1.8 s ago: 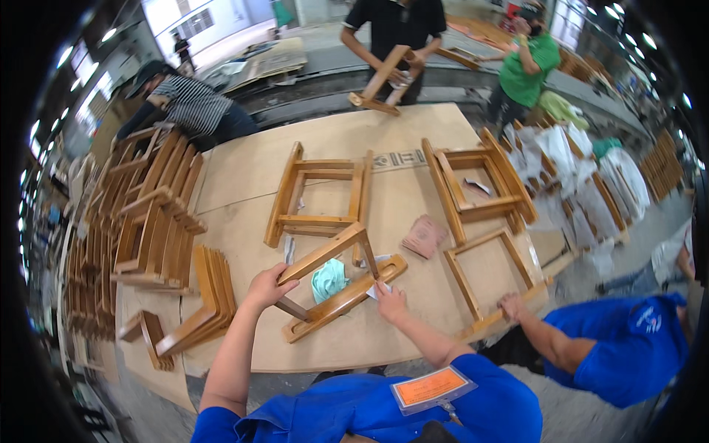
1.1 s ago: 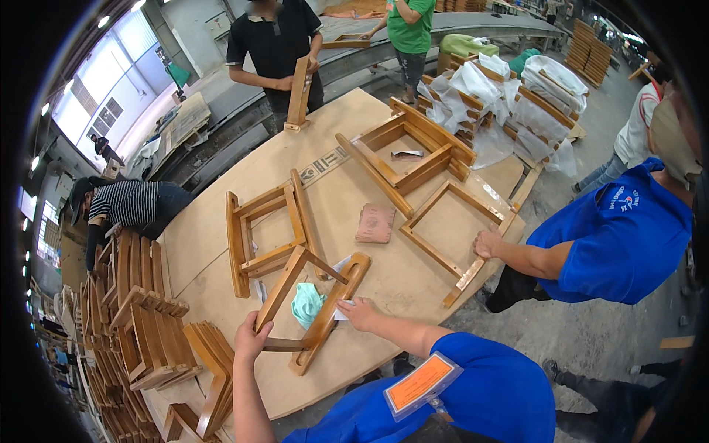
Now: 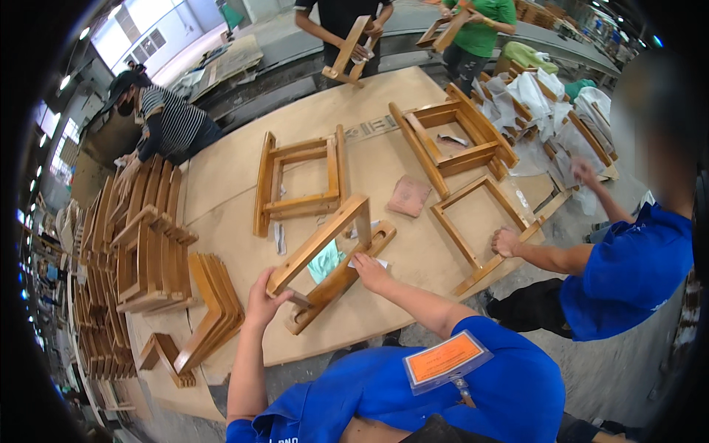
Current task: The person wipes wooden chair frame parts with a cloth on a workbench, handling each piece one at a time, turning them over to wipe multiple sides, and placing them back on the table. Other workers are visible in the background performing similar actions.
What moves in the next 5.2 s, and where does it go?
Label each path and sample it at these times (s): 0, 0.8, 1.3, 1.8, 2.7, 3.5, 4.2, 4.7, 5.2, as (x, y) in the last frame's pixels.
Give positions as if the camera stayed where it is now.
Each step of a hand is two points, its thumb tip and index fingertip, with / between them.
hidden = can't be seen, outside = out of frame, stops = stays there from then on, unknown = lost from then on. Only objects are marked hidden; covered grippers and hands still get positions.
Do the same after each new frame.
wooden chair side frame: (330, 261) (332, 267) (334, 262) (336, 260) (341, 257) (341, 258) (347, 243) (354, 239) (357, 237)
folded gray-white sandpaper: (366, 264) (334, 300) (357, 264) (344, 276) (350, 277) (365, 276) (324, 303) (327, 298) (336, 293)
left hand: (289, 289)/(275, 265) (326, 228)/(308, 212) (333, 222)/(315, 207) (338, 219)/(319, 204) (342, 213)/(326, 196) (339, 210)/(322, 197) (324, 198)/(317, 189) (328, 193)/(318, 183) (335, 178)/(321, 168)
right hand: (362, 271)/(353, 258) (343, 299)/(335, 290) (353, 273)/(354, 270) (352, 275)/(348, 268) (338, 303)/(321, 292) (352, 292)/(340, 281) (319, 320)/(305, 310) (335, 311)/(324, 288) (340, 308)/(331, 288)

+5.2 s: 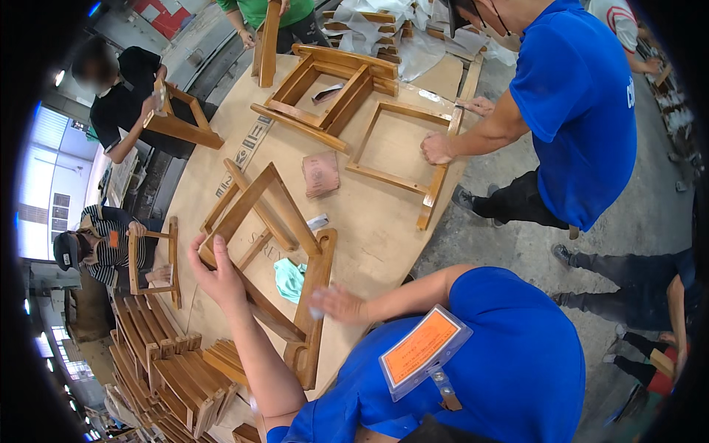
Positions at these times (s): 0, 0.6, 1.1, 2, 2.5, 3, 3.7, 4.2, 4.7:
wooden chair side frame: (275, 266) (263, 265) (273, 265) (293, 269) (276, 273) (276, 274) (279, 278) (279, 244) (277, 233)
folded gray-white sandpaper: (319, 305) (322, 292) (311, 255) (375, 276) (372, 281) (349, 289) (334, 264) (330, 292) (323, 296)
left hand: (217, 237)/(204, 236) (201, 235)/(195, 237) (237, 256)/(222, 249) (271, 282)/(234, 247) (214, 231)/(187, 224) (199, 218)/(186, 217) (199, 207)/(191, 207) (216, 167)/(204, 172) (218, 162)/(206, 167)
right hand: (333, 313)/(310, 304) (334, 297)/(314, 294) (315, 271)/(301, 260) (376, 274)/(368, 272) (372, 287)/(356, 277) (364, 297)/(335, 284) (352, 272)/(325, 259) (357, 300)/(318, 288) (355, 310)/(309, 295)

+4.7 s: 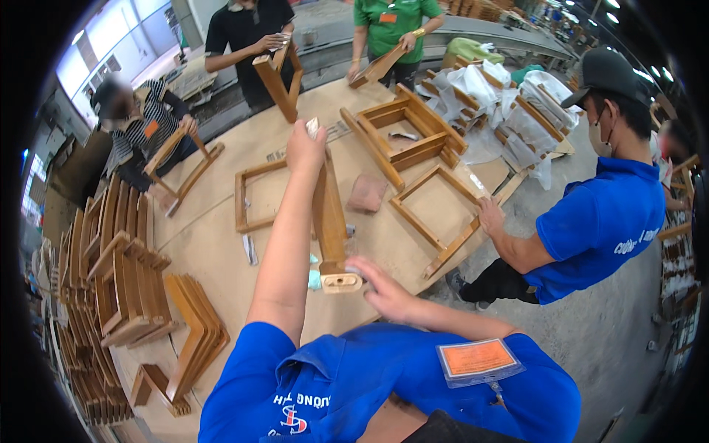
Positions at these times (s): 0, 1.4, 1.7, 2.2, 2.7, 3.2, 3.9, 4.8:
wooden chair side frame: (328, 210) (283, 281) (277, 294) (275, 291) (284, 285) (280, 290) (280, 291) (277, 296)
folded gray-white sandpaper: (353, 270) (416, 257) (365, 286) (350, 298) (343, 303) (340, 307) (367, 292) (361, 286)
left hand: (323, 128)/(308, 125) (292, 256)/(257, 245) (317, 267)/(292, 253) (317, 266)/(289, 251) (313, 263)/(289, 251) (308, 264)/(286, 252) (312, 267)/(290, 256) (315, 275)/(292, 263)
right hand: (371, 296)/(345, 263) (406, 260)/(402, 239) (377, 290)/(362, 280) (357, 303)/(344, 297) (348, 311)/(337, 302) (344, 315)/(333, 306) (373, 297)/(363, 289) (362, 294)/(351, 286)

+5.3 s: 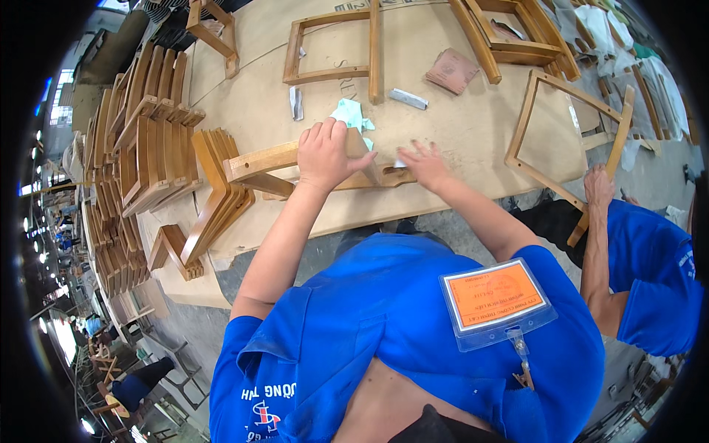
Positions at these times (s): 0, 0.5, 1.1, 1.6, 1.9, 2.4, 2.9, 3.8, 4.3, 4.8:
wooden chair side frame: (310, 168) (309, 172) (310, 174) (309, 172) (308, 174) (304, 176) (301, 174) (316, 192) (303, 189) (298, 185)
folded gray-white sandpaper: (401, 163) (389, 173) (387, 145) (378, 162) (382, 159) (381, 157) (403, 157) (446, 159) (375, 136) (349, 129)
left hand: (368, 152)/(344, 129) (370, 160)/(343, 139) (372, 164)/(341, 145) (374, 165)/(340, 147) (373, 166)/(342, 148) (375, 169)/(345, 147) (376, 162)/(346, 142) (332, 199)/(318, 180) (284, 190)/(261, 180) (312, 246)/(315, 240)
right hand: (412, 170)/(400, 157) (398, 177)/(381, 169) (393, 151)/(389, 147) (375, 170)/(374, 153) (382, 169)/(384, 152) (377, 170)/(385, 152) (396, 173)/(404, 153) (433, 162)/(433, 146) (374, 169)/(359, 144) (348, 156)/(338, 137)

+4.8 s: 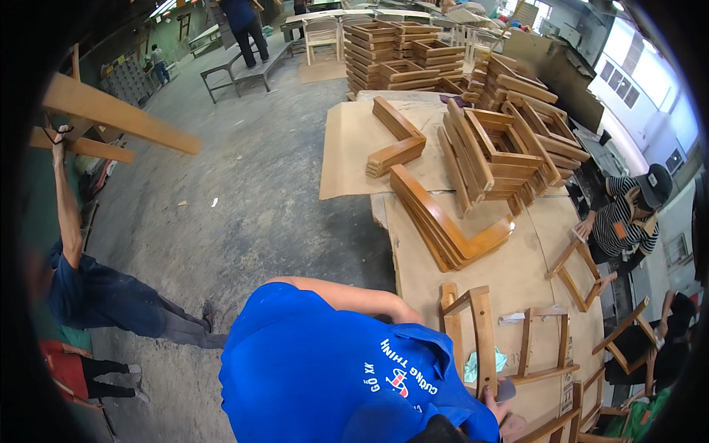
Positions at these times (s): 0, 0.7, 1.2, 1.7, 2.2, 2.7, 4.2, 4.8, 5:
wooden chair side frame: (468, 343) (499, 312) (507, 296) (500, 182) (476, 130) (502, 133) (496, 135) (498, 139) (501, 139)
folded gray-white sandpaper: (504, 390) (604, 365) (631, 322) (617, 238) (518, 360) (445, 425) hidden (430, 376) (431, 374)
left hand: (409, 343)/(410, 342) (445, 284)/(471, 270) (450, 276)/(461, 291) (485, 209)/(507, 216) (484, 158)/(494, 154) (505, 160)/(511, 156) (501, 167)/(507, 159) (499, 157)/(505, 150) (502, 157)/(512, 143)
right hand: (486, 388)/(498, 379) (575, 364)/(582, 348) (604, 332)/(608, 313) (615, 224)/(613, 221) (514, 353)/(516, 349) (440, 419)/(443, 420) (414, 404)/(413, 404) (419, 371)/(420, 367) (422, 368)/(423, 367)

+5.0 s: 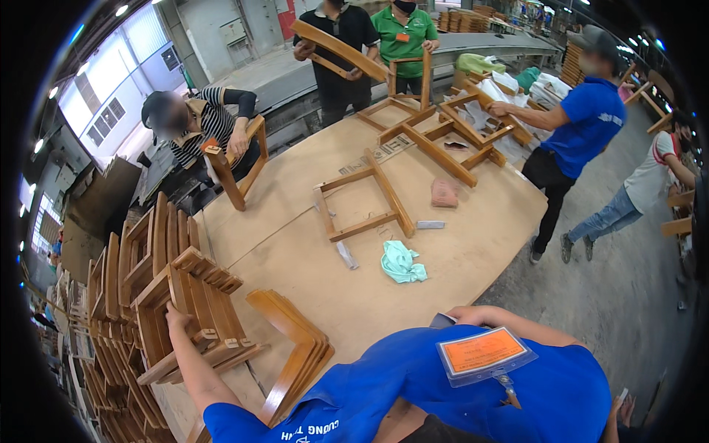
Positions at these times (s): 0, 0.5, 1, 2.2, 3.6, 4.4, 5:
folded gray-white sandpaper: (442, 321) (432, 300) (454, 282) (510, 286) hidden (443, 273) (443, 275)
wooden chair side frame: (363, 202) (363, 202) (363, 202) (363, 202) (356, 203) (392, 227) (390, 234)
left hand: (189, 316)/(170, 304) (261, 308)/(247, 294) (421, 333)/(421, 336) (418, 307)/(416, 307) (452, 364)/(448, 370) (383, 246)/(348, 253) (381, 234)/(338, 219)
right hand: (443, 336)/(437, 330) (436, 314)/(429, 309) (462, 292)/(451, 292) (506, 299)/(499, 292) (387, 231)/(388, 221) (427, 266)/(417, 269) (432, 259)/(427, 280)

